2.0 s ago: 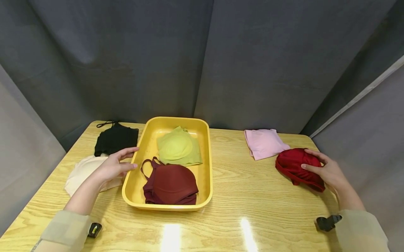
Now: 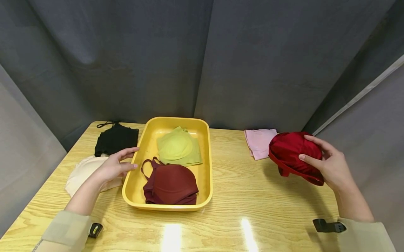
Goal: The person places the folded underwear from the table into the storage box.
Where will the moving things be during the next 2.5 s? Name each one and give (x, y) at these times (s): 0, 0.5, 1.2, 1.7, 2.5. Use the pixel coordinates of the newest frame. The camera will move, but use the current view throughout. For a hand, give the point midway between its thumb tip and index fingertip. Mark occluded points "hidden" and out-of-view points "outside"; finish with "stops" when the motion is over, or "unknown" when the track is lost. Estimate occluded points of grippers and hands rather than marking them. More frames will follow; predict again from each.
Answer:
shiny red satin bra: (295, 155) (291, 147) (281, 136) (270, 130) (246, 127)
right hand: (305, 146) (303, 138) (295, 127) (286, 121) (263, 121)

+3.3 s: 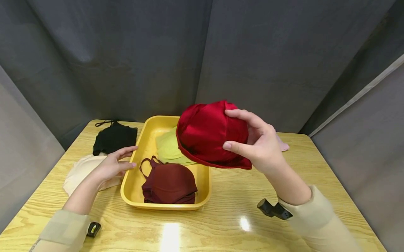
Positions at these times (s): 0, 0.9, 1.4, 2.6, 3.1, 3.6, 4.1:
shiny red satin bra: (213, 134) (179, 161) (173, 168) (170, 179) stops
right hand: (230, 128) (193, 156) (185, 163) (177, 171) stops

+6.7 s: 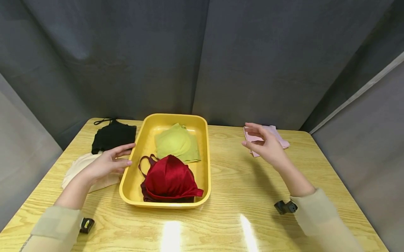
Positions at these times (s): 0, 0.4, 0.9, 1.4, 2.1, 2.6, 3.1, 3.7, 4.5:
right hand: (249, 133) (264, 132) (272, 133) (276, 131) (286, 132) (286, 134) (283, 133) (279, 134) (277, 136)

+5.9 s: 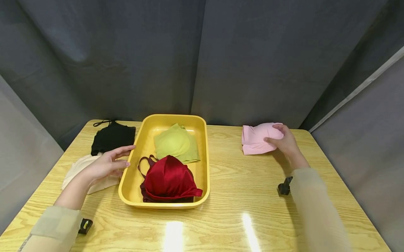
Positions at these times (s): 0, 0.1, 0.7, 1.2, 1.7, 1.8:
folded pink bra: (263, 138) (262, 138) (262, 136) (262, 132) (263, 129) (263, 127)
right hand: (273, 132) (273, 132) (272, 129) (276, 126) (279, 124) (280, 123)

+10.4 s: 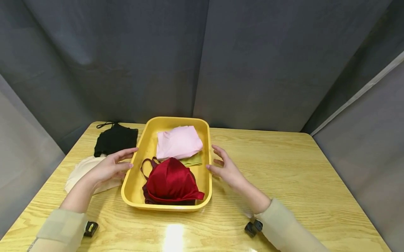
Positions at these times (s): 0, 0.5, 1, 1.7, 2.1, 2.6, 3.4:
left hand: (144, 156) (145, 156) (144, 157) (130, 153) (115, 151) (104, 155) (101, 161)

